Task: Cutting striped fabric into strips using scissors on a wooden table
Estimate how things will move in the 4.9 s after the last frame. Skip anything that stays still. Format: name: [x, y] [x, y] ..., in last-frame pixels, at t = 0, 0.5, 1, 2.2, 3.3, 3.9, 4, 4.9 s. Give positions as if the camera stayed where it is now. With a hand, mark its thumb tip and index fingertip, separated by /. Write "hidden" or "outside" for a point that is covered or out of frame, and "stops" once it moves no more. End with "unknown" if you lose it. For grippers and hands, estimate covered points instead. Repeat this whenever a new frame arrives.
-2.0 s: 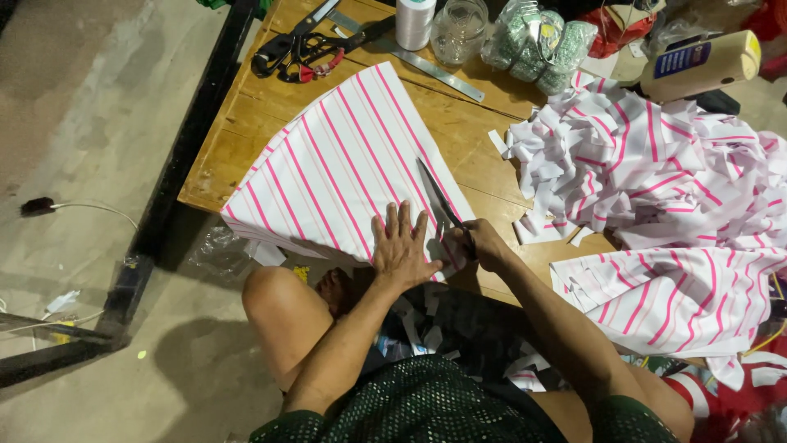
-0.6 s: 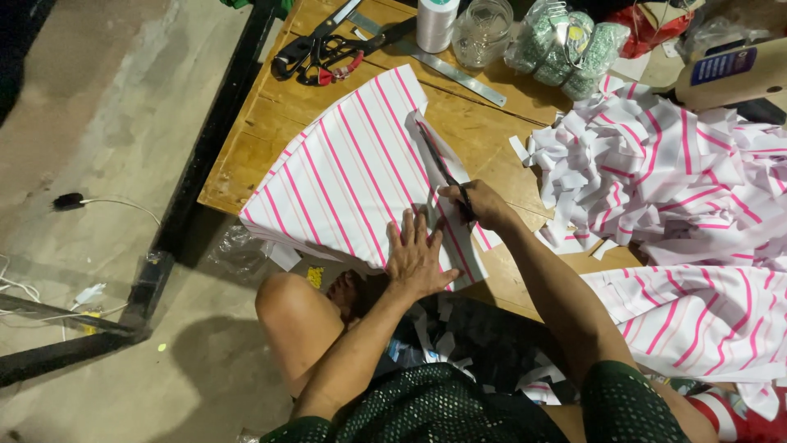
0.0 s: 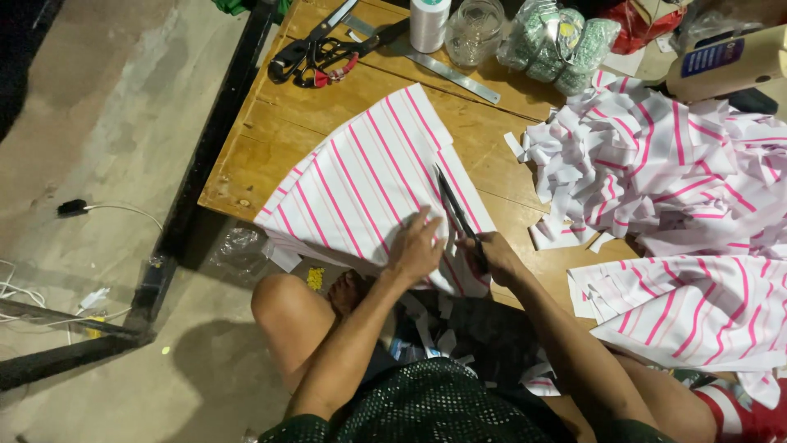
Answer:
black-handled tailor's scissors: [464, 224] [469, 258] [444, 227] [434, 211] [418, 187] [409, 177] [408, 174] [407, 218]
pink-striped white fabric panel: [371, 194] [373, 208] [372, 214] [374, 216] [374, 216] [372, 218] [372, 218] [357, 211]
left hand: [445, 240]/[440, 217] [406, 185]/[383, 153] [391, 181]/[380, 158] [395, 185]/[383, 164] [396, 185]/[385, 172] [393, 186]/[383, 172] [393, 186]/[383, 172] [376, 172]/[368, 158]
right hand: [458, 240]/[466, 253] [462, 287]/[478, 296] [440, 249]/[456, 258] [431, 234]/[447, 244] [409, 208]/[427, 217] [397, 190]/[419, 203] [398, 189]/[416, 201] [426, 246]/[430, 238]

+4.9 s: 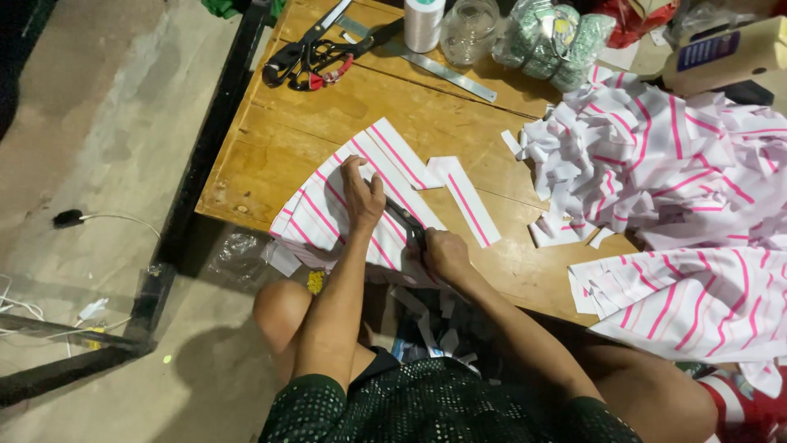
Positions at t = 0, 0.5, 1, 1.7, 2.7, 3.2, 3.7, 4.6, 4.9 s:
black-handled tailor's scissors: [407, 221] [424, 225] [411, 195] [447, 201] [414, 165] [425, 156] [483, 209] [524, 299] [518, 291]
pink-striped white fabric panel: [357, 215] [367, 213] [367, 213] [404, 228] [366, 184] [363, 174] [363, 170] stops
pink-striped white fabric strip: [448, 175] [447, 174] [645, 97] hidden hidden hidden hidden hidden hidden
left hand: [375, 177]/[366, 163] [436, 180]/[437, 160] [620, 113]/[627, 98] [397, 222]/[379, 194] [381, 115]/[371, 86] [413, 202]/[408, 180] [462, 248]/[444, 210] [472, 244]/[445, 204] [473, 245]/[445, 204]
right hand: [427, 249]/[431, 240] [438, 236]/[441, 239] [437, 244]/[439, 249] [470, 224]/[469, 223] [431, 181]/[437, 180] [430, 192]/[442, 172] [471, 237]/[485, 249] [505, 323]/[515, 334] [514, 316]/[524, 328]

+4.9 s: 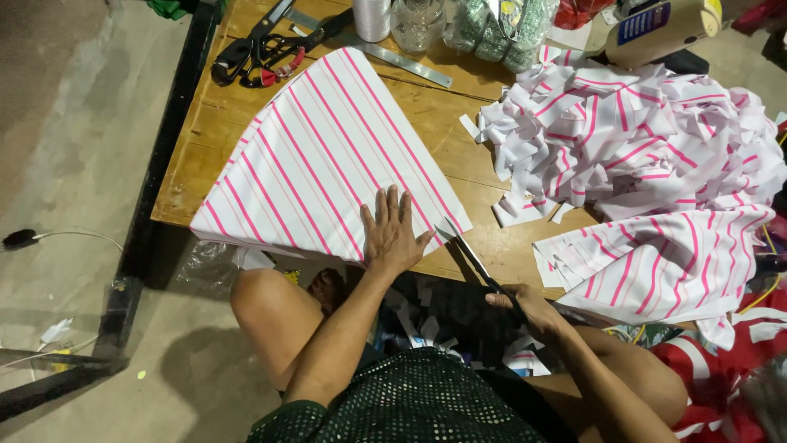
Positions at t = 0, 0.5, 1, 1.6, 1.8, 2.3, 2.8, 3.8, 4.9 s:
black-handled tailor's scissors: [484, 273] [482, 270] [476, 265] [474, 264] [469, 257] [461, 250] [454, 243] [447, 224] [431, 202]
left hand: [435, 231]/[406, 193] [437, 233]/[407, 194] [439, 236]/[407, 195] [440, 239]/[407, 195] [441, 240]/[408, 197] [440, 243]/[408, 198] [440, 245]/[409, 198] [431, 250]/[414, 199] [426, 254]/[414, 204]
right hand: [481, 297]/[493, 309] [481, 297]/[494, 308] [472, 292]/[488, 303] [470, 291]/[481, 301] [463, 282]/[476, 292] [454, 278]/[470, 292] [444, 269]/[460, 282] [437, 241]/[451, 253] [425, 214]/[441, 225]

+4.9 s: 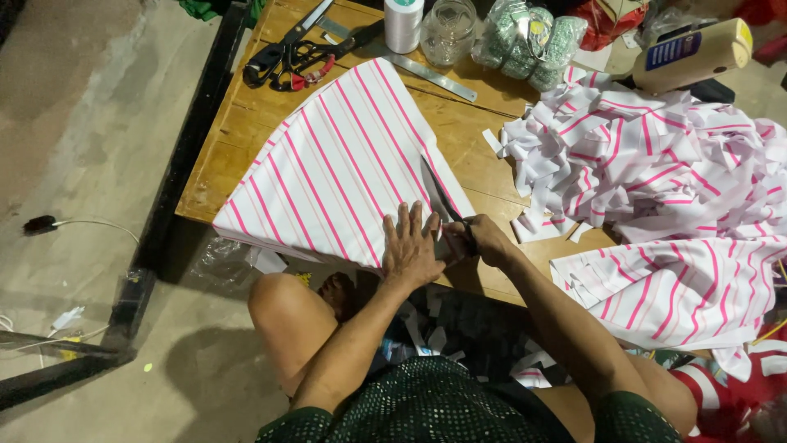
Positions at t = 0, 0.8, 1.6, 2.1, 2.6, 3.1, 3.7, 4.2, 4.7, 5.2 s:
black-handled tailor's scissors: [451, 212] [448, 203] [441, 197] [435, 180] [430, 167] [425, 157] [417, 141] [412, 130] [409, 121] [406, 117]
left hand: [444, 263]/[435, 213] [444, 262]/[434, 226] [443, 258]/[432, 234] [445, 254]/[434, 233] [444, 253]/[435, 230] [441, 257]/[436, 231] [432, 259]/[434, 237] [429, 261]/[433, 240] [427, 258]/[427, 251] [429, 261]/[427, 251]
right hand: [444, 223]/[460, 236] [447, 227]/[462, 240] [439, 209]/[449, 224] [431, 195]/[443, 208] [428, 177]/[442, 192] [418, 164]/[431, 180] [412, 155]/[422, 168] [406, 144]/[416, 157] [401, 130]/[413, 146] [400, 127]/[411, 141]

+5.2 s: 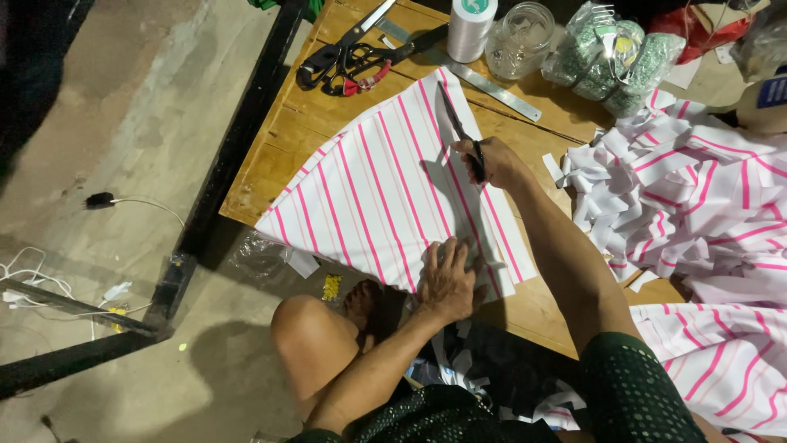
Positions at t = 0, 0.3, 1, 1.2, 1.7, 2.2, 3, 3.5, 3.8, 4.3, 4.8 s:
black-handled tailor's scissors: [462, 134] [464, 148] [452, 135] [449, 133] [449, 134] [454, 166] [458, 238] [471, 227] [479, 220] [520, 234] [574, 328]
pink-striped white fabric panel: [391, 192] [391, 195] [395, 207] [394, 207] [393, 204] [389, 207] [394, 199] [394, 199] [407, 207] [389, 196] [399, 200]
pink-striped white fabric strip: hidden hidden [481, 187] [481, 187] [481, 187] [481, 187] [547, 198] hidden hidden hidden hidden
left hand: [468, 290]/[467, 279] [466, 221]/[460, 205] [431, 139]/[413, 105] [431, 139]/[413, 104] [430, 137]/[412, 104] [410, 123]/[400, 99] [560, 168]/[560, 161] [578, 163]/[583, 145] [432, 211]/[407, 179] [405, 189]/[387, 173] [461, 243]/[420, 196]
right hand: [454, 145]/[464, 160] [454, 161]/[465, 175] [439, 144]/[451, 162] [437, 144]/[448, 161] [439, 145]/[448, 160] [460, 197]/[457, 195] [468, 248]/[469, 253] [481, 245]/[484, 250] [496, 246]/[497, 245] [525, 268]/[531, 274] [583, 371]/[599, 377]

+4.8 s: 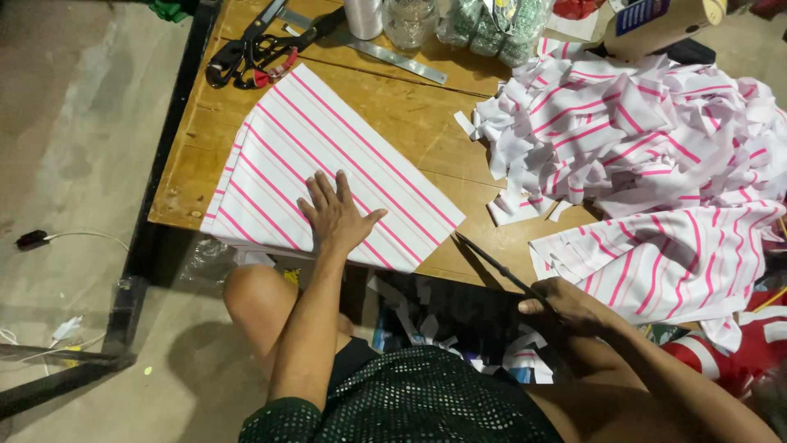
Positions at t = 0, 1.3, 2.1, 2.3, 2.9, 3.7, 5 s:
black-handled tailor's scissors: [504, 271] [485, 263] [463, 245] [462, 246] [457, 244] [452, 240] [434, 219]
right hand: [516, 307]/[532, 311] [481, 290]/[500, 295] [466, 274]/[484, 280] [467, 275]/[483, 280] [457, 266]/[474, 274] [454, 261]/[472, 269] [429, 239]/[449, 248]

